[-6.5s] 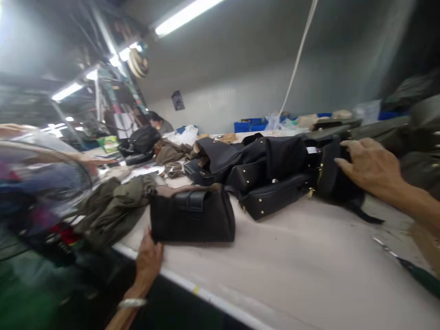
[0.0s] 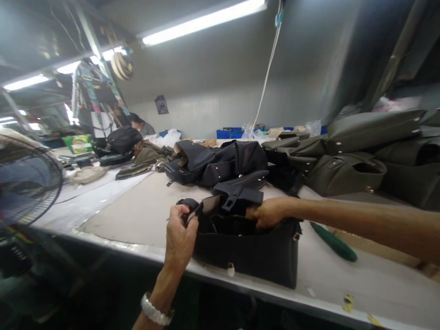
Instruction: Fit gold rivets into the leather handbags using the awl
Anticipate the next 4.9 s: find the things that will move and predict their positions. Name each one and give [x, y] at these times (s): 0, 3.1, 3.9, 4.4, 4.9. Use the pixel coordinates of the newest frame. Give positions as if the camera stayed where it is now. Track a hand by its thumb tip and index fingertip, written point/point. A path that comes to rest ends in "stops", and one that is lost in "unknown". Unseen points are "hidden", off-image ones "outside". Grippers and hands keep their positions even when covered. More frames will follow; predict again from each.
left hand: [194, 215]/[188, 210] [220, 196]/[228, 193] [210, 199]/[214, 197] [210, 198]/[214, 197] [194, 215]/[198, 211]
right hand: [243, 224]/[244, 220] [253, 236]/[252, 240] [214, 197]/[217, 199] [210, 197]/[214, 198] [211, 201]/[215, 205]

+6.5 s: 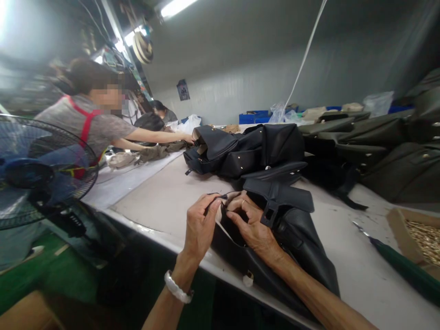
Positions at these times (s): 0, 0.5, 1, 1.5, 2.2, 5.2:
black leather handbag with flap: [275, 249] [270, 239] [272, 237] [278, 242] [277, 244] [285, 245]
left hand: [217, 200]/[223, 198] [220, 196]/[227, 198] [223, 195]/[228, 195] [225, 195]/[228, 197] [222, 200]/[223, 203] [220, 196]/[221, 198]
right hand: [229, 211]/[230, 217] [230, 207]/[230, 212] [231, 205]/[232, 210] [232, 206]/[233, 211] [233, 207]/[240, 212] unknown

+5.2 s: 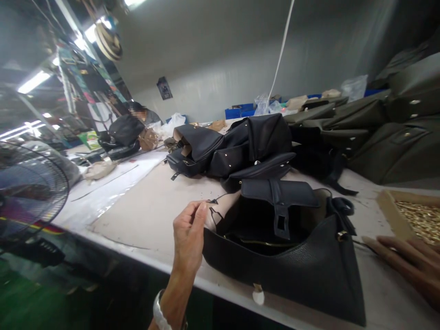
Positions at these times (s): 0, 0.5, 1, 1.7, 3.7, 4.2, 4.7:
black leather handbag with flap: [283, 252] [283, 250] [275, 240] [276, 232] [276, 241] [274, 240] [276, 244]
green-handled awl: hidden hidden [256, 239] [246, 232] [407, 191] [350, 230] [353, 239]
left hand: [206, 203]/[209, 204] [208, 205]/[209, 201] [208, 206]/[210, 205] [207, 206]/[209, 205] [206, 201]/[208, 196] [207, 200]/[209, 197] [210, 213]/[211, 205]

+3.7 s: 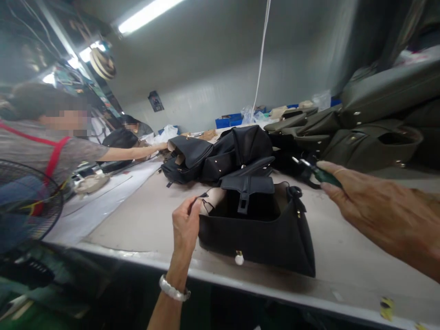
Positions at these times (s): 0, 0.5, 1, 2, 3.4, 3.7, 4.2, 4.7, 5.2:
green-handled awl: [326, 177] [308, 212] [310, 218] stops
left hand: [198, 200]/[199, 197] [199, 199]/[200, 197] [201, 208]/[202, 202] [192, 215]/[192, 212] [197, 208]/[197, 206] [198, 209]/[199, 206] [203, 206]/[203, 204] [203, 206]/[203, 203] [211, 213]/[196, 205]
right hand: [320, 183]/[318, 164] [311, 213]/[303, 208] [251, 247]/[244, 250] unknown

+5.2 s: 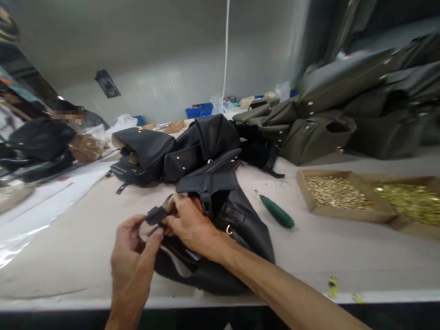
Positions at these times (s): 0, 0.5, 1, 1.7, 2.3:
black leather handbag with flap: [214, 238] [218, 232] [213, 242] [205, 247] [210, 247]
green-handled awl: [276, 211] [276, 211] [234, 238] [187, 241] [186, 233]
left hand: [166, 226]/[150, 216] [155, 208]/[156, 207] [152, 210]/[156, 209] [138, 230]/[145, 225] [141, 226]/[146, 222]
right hand: [172, 221]/[171, 216] [268, 201]/[266, 194] [212, 251]/[179, 218] [181, 248]/[168, 229] [178, 238]/[169, 226]

